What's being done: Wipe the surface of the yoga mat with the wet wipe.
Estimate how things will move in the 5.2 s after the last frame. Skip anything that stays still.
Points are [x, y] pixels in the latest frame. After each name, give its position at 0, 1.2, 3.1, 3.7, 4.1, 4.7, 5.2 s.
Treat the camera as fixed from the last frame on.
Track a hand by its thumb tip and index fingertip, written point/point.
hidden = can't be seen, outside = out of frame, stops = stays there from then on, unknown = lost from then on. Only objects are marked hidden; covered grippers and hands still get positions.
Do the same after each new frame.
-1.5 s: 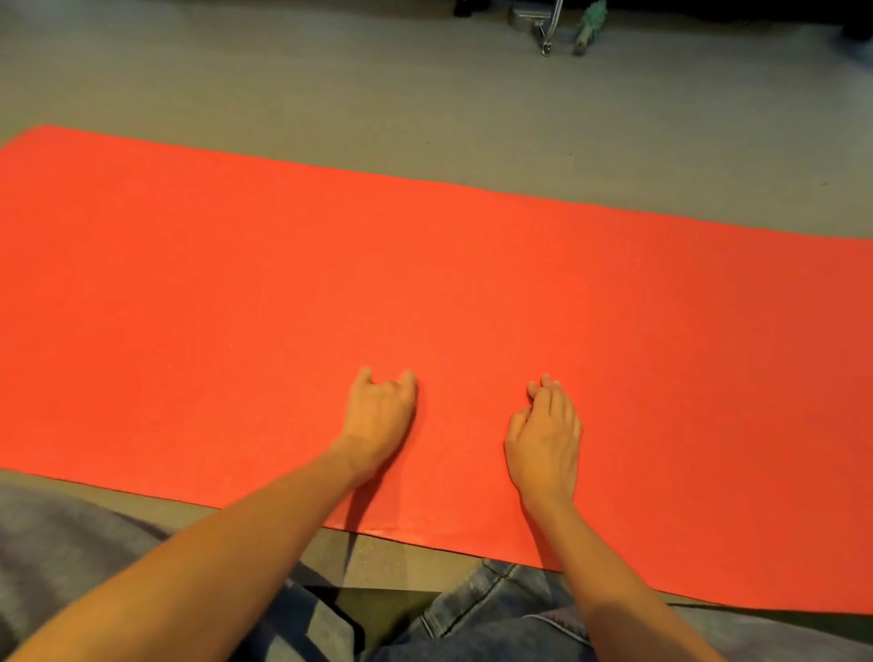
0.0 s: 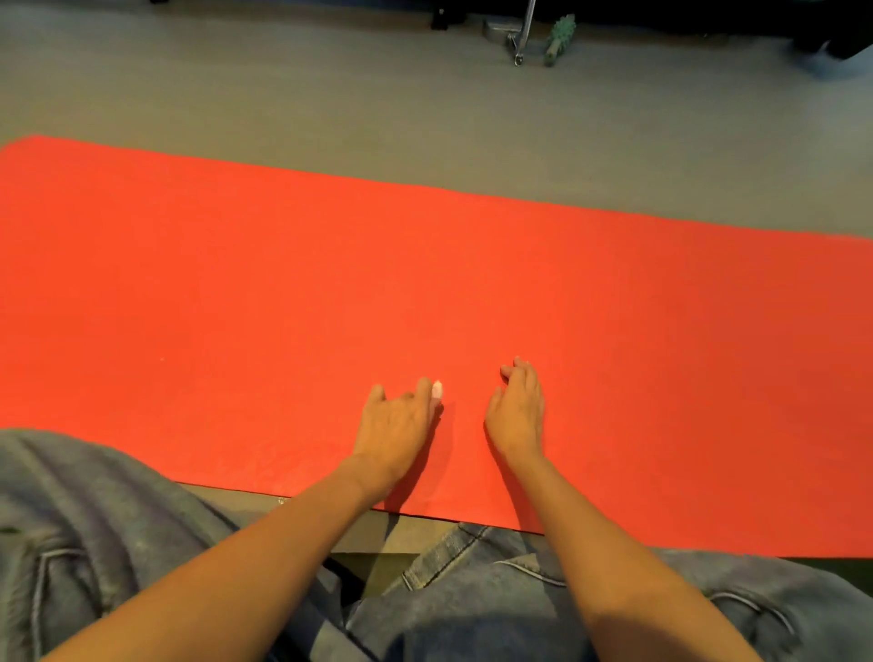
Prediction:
white wet wipe: [517, 362] [575, 239] [489, 199] [502, 184] [496, 203] [491, 207] [440, 189]
left hand: [434, 402]/[424, 401] [384, 274]/[396, 262] unknown
right hand: [501, 394]/[500, 375] [573, 211]/[607, 228] [481, 194]/[498, 198] [509, 164]/[517, 173] [497, 177]/[501, 179] [491, 205]/[497, 209] [444, 184]/[448, 188]

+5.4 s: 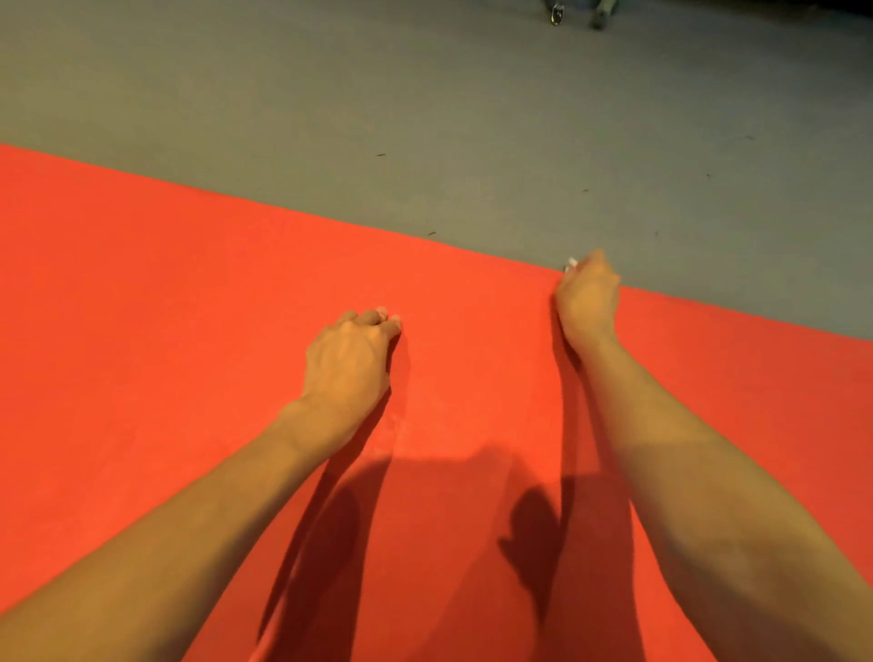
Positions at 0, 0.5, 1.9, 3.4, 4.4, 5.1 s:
white wet wipe: [570, 265] [577, 266] [398, 395] [615, 361] [653, 290] [564, 395]
left hand: [370, 345]/[395, 313] [339, 355]/[384, 305] [314, 351]/[342, 316] [443, 397]/[450, 349] [435, 369]/[464, 330] [417, 392]/[456, 341]
right hand: [584, 267]/[585, 272] [590, 269]/[598, 270] [420, 409]/[407, 410] [623, 366]/[627, 369] [677, 293]/[674, 291] [574, 418]/[575, 413]

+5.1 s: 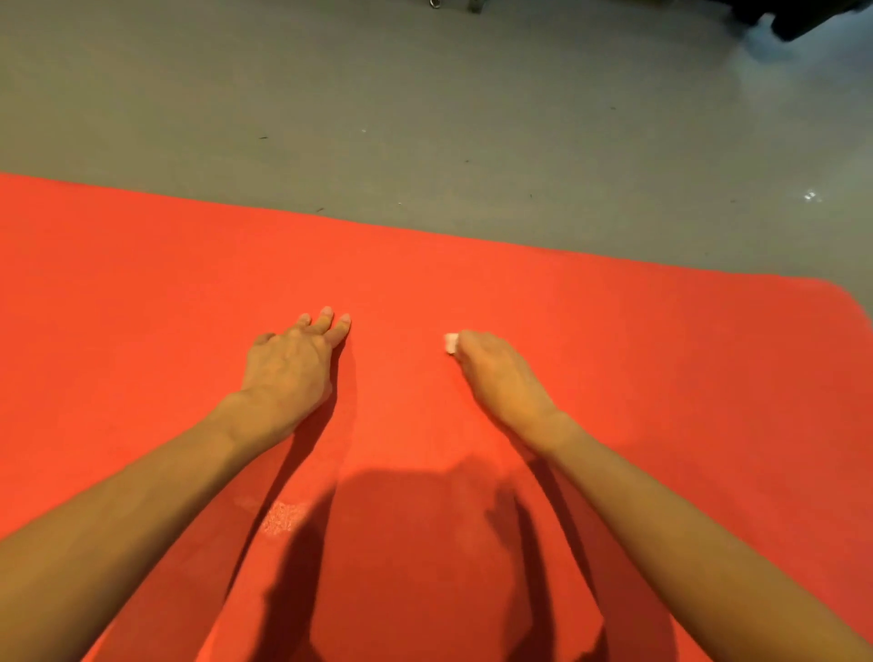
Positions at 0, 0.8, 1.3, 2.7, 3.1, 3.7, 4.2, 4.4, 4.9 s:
white wet wipe: [452, 343] [385, 487] [338, 520] [237, 593] [364, 580] [469, 521] [505, 531] [573, 510] [559, 494]
left hand: [312, 355]/[348, 305] [302, 404]/[335, 368] [269, 425]/[311, 399] [189, 466]/[278, 411] [287, 455]/[326, 409] [354, 465]/[379, 419] [367, 485]/[392, 424] [371, 489]/[401, 434] [399, 456]/[423, 427]
right hand: [463, 362]/[461, 356] [401, 495]/[394, 482] [358, 537]/[352, 532] [272, 601]/[255, 600] [383, 598]/[374, 589] [475, 550]/[465, 534] [508, 563]/[497, 546] [581, 524]/[578, 526] [563, 499]/[569, 506]

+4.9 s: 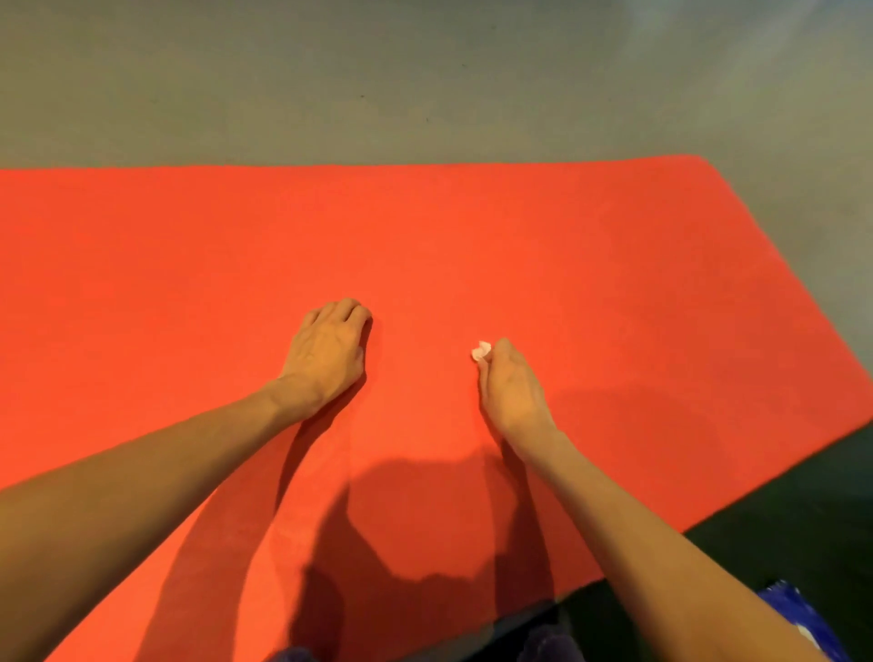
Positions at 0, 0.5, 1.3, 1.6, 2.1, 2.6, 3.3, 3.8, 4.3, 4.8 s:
white wet wipe: [482, 351] [454, 319] [422, 317] [380, 451] [375, 474] [390, 415] [384, 532] [390, 597] [335, 648] [383, 647]
left hand: [345, 347]/[361, 322] [311, 367]/[337, 322] [283, 410]/[294, 388] [280, 419]/[292, 383] [277, 453]/[296, 390] [277, 454]/[294, 393] [317, 449]/[334, 393] [302, 453]/[333, 396] [231, 485]/[267, 413] [224, 487]/[254, 418]
right hand: [485, 352]/[492, 359] [465, 323]/[462, 324] [433, 322]/[433, 326] [398, 450]/[397, 456] [389, 476]/[390, 480] [403, 417]/[405, 419] [396, 526]/[404, 537] [401, 586]/[401, 592] [358, 636]/[349, 648] unknown

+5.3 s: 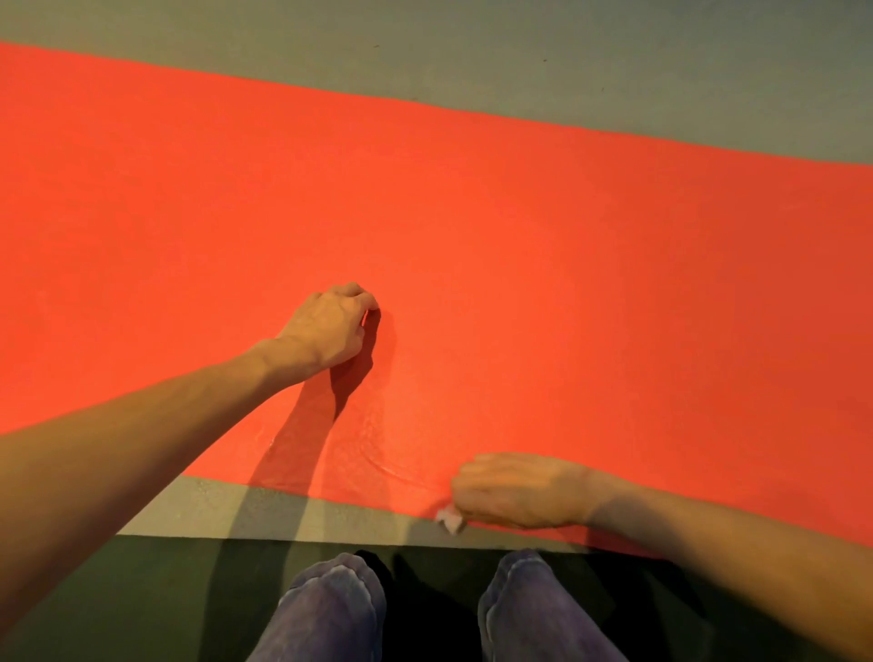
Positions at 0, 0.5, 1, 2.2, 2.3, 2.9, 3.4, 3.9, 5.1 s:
white wet wipe: [450, 519] [437, 402] [463, 341] [463, 463] [511, 460] [678, 474] [717, 478] [708, 408] [614, 381]
red yoga mat: [430, 287] [430, 287] [430, 287] [430, 287] [430, 287] [430, 287] [430, 287] [554, 249] [482, 254]
left hand: [348, 323]/[371, 302] [368, 318]/[388, 309] [371, 319]/[392, 309] [474, 351]/[496, 328] [478, 350]/[501, 325] [542, 439]/[553, 413] [561, 545]/[616, 535] [589, 448]/[612, 437] [467, 417]/[472, 417]
right hand: [454, 508]/[464, 508] [448, 410]/[449, 411] [477, 340]/[480, 345] [477, 464]/[472, 480] [529, 467]/[523, 481] [684, 491]/[688, 510] [723, 490]/[717, 509] [714, 407]/[714, 430] [615, 384]/[616, 400]

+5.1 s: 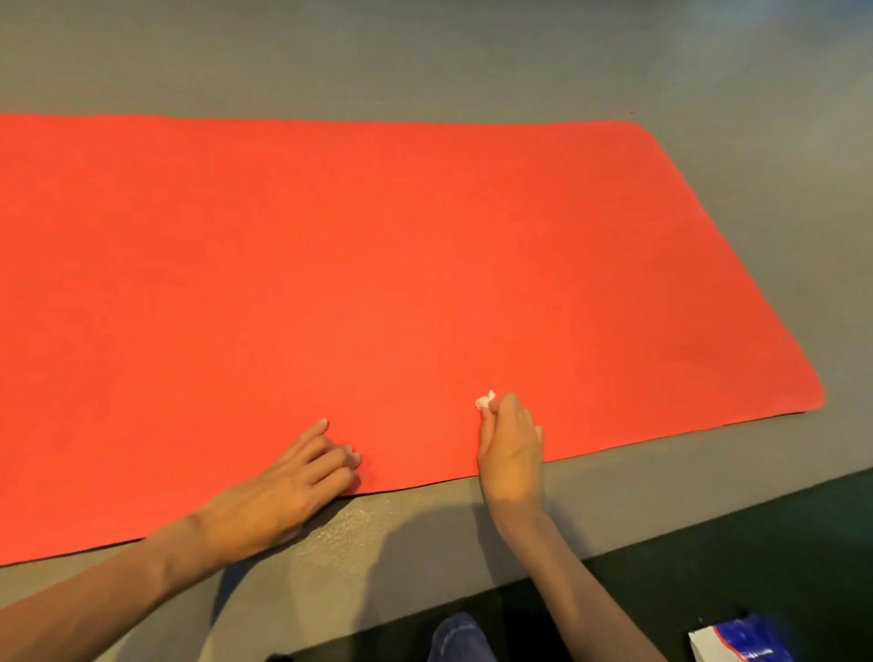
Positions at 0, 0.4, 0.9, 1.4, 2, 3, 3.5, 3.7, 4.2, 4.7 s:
white wet wipe: [486, 401] [466, 331] [405, 322] [378, 341] [345, 291] [239, 186] [251, 148] [256, 134] [220, 163] [224, 162]
red yoga mat: [348, 293] [331, 298] [323, 300] [332, 326] stops
left hand: [343, 480]/[352, 477] [331, 502]/[345, 467] [310, 481]/[299, 478] [330, 477]/[318, 467] [257, 318]/[260, 297] [250, 237]/[205, 218] [240, 234]/[193, 219] [236, 234]/[193, 219] [235, 237]/[197, 219] [202, 243]/[195, 231]
right hand: [487, 403]/[491, 419] [479, 338]/[483, 344] [407, 330]/[413, 336] [388, 351]/[378, 351] [358, 304]/[350, 295] [252, 186]/[250, 184] [274, 127]/[270, 122] [264, 125]/[264, 128] [225, 159]/[229, 162] [224, 158]/[234, 162]

